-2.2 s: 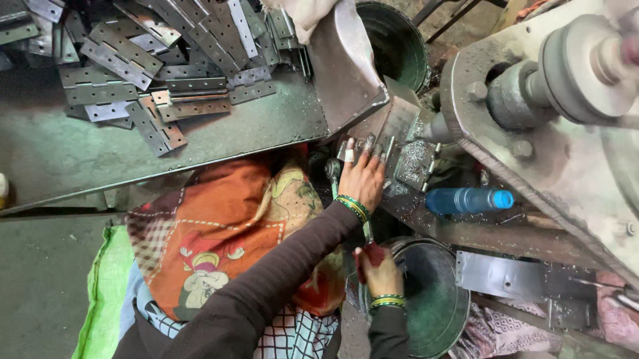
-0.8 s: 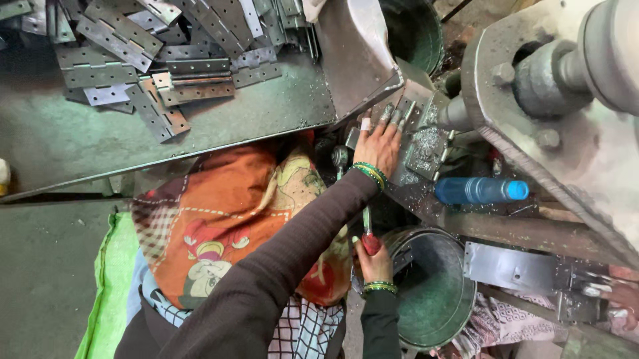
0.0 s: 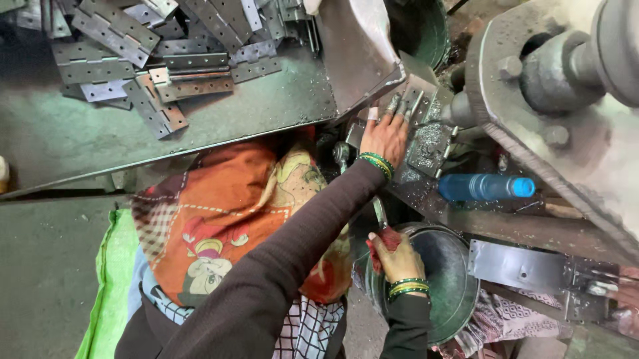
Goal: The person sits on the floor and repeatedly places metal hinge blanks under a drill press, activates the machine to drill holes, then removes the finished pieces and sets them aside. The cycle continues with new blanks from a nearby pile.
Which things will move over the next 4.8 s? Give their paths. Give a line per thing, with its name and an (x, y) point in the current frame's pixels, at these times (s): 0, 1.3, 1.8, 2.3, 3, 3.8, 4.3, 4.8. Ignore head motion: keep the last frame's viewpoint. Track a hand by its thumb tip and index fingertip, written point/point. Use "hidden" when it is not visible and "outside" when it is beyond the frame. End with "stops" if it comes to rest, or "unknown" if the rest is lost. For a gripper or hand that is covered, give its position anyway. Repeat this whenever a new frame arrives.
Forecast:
steel butt hinge: (410, 106) (403, 132) (408, 150) (405, 160) (397, 135) (402, 123) (405, 117) (408, 111)
left hand: (399, 135)/(404, 121) (400, 172)/(397, 136) (397, 163)/(406, 149) (397, 184)/(402, 153) (389, 170)/(391, 142) (393, 155)/(395, 139) (393, 149)/(396, 136) (392, 147)/(398, 125)
right hand: (373, 240)/(390, 245) (367, 234)/(377, 242) (365, 235)/(367, 246) (365, 233)/(368, 241) (368, 232)/(372, 233) (375, 241)/(391, 244) (371, 238)/(377, 243) (364, 231)/(371, 232)

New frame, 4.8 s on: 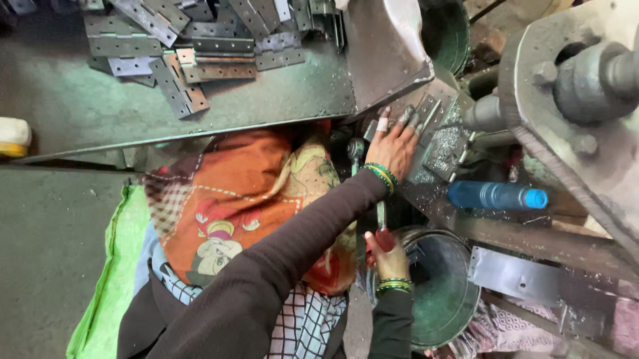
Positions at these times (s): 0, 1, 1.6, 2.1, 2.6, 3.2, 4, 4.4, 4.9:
steel butt hinge: (223, 47) (223, 47) (223, 47) (227, 56) (397, 148) (413, 148) (416, 132) (419, 128) (424, 122)
left hand: (408, 147)/(416, 126) (409, 152)/(417, 128) (203, 81)/(165, 39) (216, 62)/(207, 46) (388, 152)/(374, 134) (398, 170)/(404, 151) (404, 160)/(408, 145) (404, 159)/(408, 146) (407, 152)/(414, 135)
right hand: (371, 229)/(378, 231) (373, 235)/(389, 240) (370, 234)/(381, 245) (368, 236)/(381, 243) (368, 237)/(385, 237) (380, 237)/(393, 241) (369, 235)/(385, 236) (383, 237)/(393, 247) (371, 233)/(371, 242)

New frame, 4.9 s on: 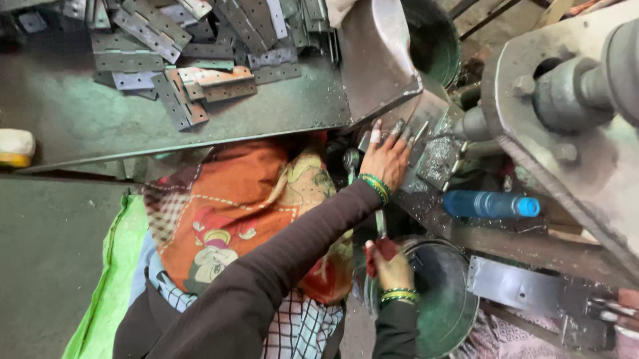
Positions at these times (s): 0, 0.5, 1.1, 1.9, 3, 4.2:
metal feed lever with red grip: (385, 248) (373, 247) (374, 248) (391, 249) (372, 248) (375, 250)
steel butt hinge: (416, 133) (421, 122) (426, 116) (406, 181) (408, 153) (408, 143)
left hand: (401, 162)/(407, 145) (406, 151)/(412, 134) (412, 136)/(418, 125) (394, 185)/(408, 180) (397, 177)/(402, 160) (399, 170)/(405, 149)
right hand: (367, 242)/(367, 252) (359, 241)/(373, 242) (359, 241)/(371, 242) (374, 242)/(400, 242) (356, 241)/(369, 246) (361, 244)/(377, 245)

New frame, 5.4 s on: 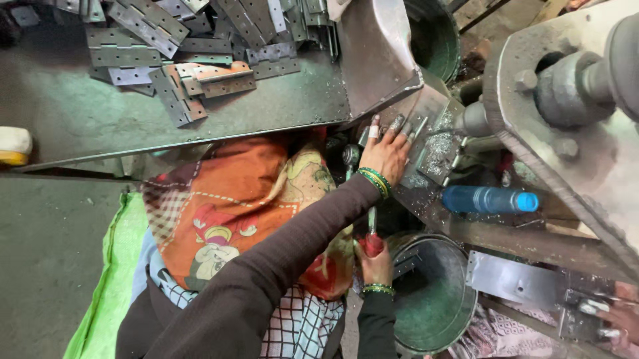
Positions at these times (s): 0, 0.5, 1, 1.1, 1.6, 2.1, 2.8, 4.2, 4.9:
metal feed lever with red grip: (372, 244) (375, 247) (382, 246) (375, 246) (382, 246) (389, 244) (386, 246) stops
steel butt hinge: (415, 127) (421, 121) (419, 123) (417, 123) (418, 124) (424, 114) (438, 87) hidden hidden
steel butt hinge: (222, 81) (222, 81) (222, 81) (222, 81) (222, 81) (222, 81) (222, 81) (234, 76) (226, 92)
steel butt hinge: (201, 71) (201, 71) (201, 71) (201, 71) (201, 71) (201, 71) (201, 71) (225, 92) (231, 111)
left hand: (401, 155)/(406, 139) (406, 151)/(414, 132) (400, 155)/(405, 137) (401, 155)/(406, 137) (396, 159)/(403, 138) (406, 149)/(412, 131) (411, 156)/(411, 129) (229, 91)/(219, 68) (223, 99)/(206, 85)
right hand: (351, 244)/(371, 240) (361, 240)/(387, 236) (367, 241)/(376, 241) (361, 240)/(377, 240) (368, 242)/(384, 241) (373, 246)/(387, 251) (371, 242)/(383, 241) (366, 242)/(379, 251) (365, 242)/(379, 248)

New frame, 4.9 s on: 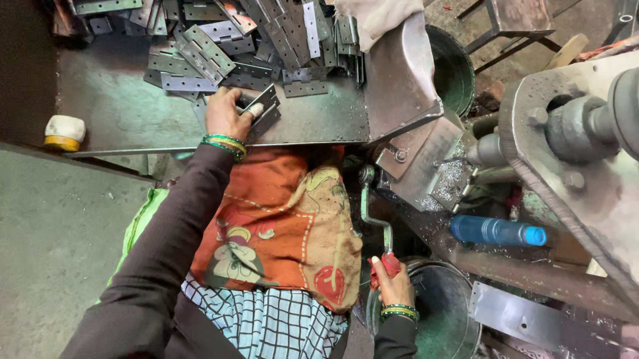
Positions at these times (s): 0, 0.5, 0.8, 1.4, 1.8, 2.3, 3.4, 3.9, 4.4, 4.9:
steel butt hinge: (260, 105) (296, 100) (410, 169) (420, 165) (423, 166) (424, 164) (434, 149) (433, 147) (436, 146) (441, 139)
left hand: (256, 111)/(243, 97) (295, 106)/(293, 94) (393, 190)/(414, 168) (409, 189)/(413, 174) (413, 188)/(416, 178) (411, 191)/(414, 175) (418, 172)/(424, 159) (418, 176)/(423, 162) (418, 170)/(424, 157) (424, 165)/(430, 149)
right hand: (374, 258)/(387, 267) (375, 259)/(387, 267) (373, 261)/(393, 265) (386, 259)/(401, 265) (371, 256)/(380, 261) (371, 257)/(387, 259) (378, 259)/(382, 264) (379, 258)/(397, 263) (382, 258)/(380, 268) (368, 253)/(383, 258)

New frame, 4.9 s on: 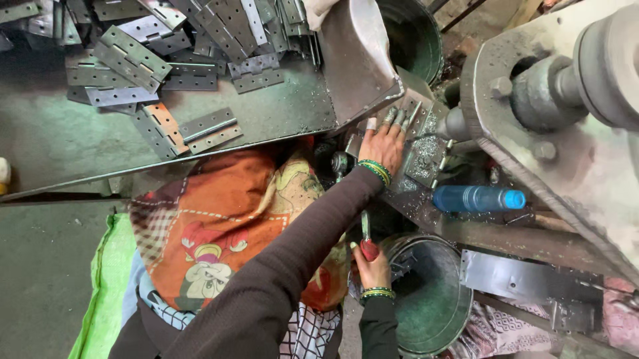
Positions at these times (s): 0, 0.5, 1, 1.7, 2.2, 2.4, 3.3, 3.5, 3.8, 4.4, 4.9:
metal feed lever with red grip: (368, 249) (368, 248) (373, 249) (368, 250) (373, 250) (368, 248) (381, 248) (368, 250) (372, 249) (386, 247) (384, 246)
steel butt hinge: (410, 114) (411, 111) (410, 113) (411, 109) (410, 114) (409, 114) (409, 115) (410, 115) (410, 113) (386, 182) (402, 160)
left hand: (397, 144)/(400, 127) (397, 142)/(400, 125) (397, 147)/(401, 132) (399, 142)/(402, 130) (393, 144)/(401, 129) (394, 145)/(401, 129) (396, 143)/(401, 127) (395, 143)/(399, 129) (393, 140)/(402, 122) (366, 192)/(381, 178) (402, 160)/(401, 144)
right hand: (353, 242)/(369, 243) (352, 244)/(366, 246) (358, 242)/(375, 244) (354, 242)/(368, 245) (360, 246)/(369, 251) (353, 242)/(368, 243) (367, 248)/(379, 258) (355, 241)/(370, 240) (358, 247)/(370, 252) (371, 246)/(384, 250) (371, 247)/(382, 249)

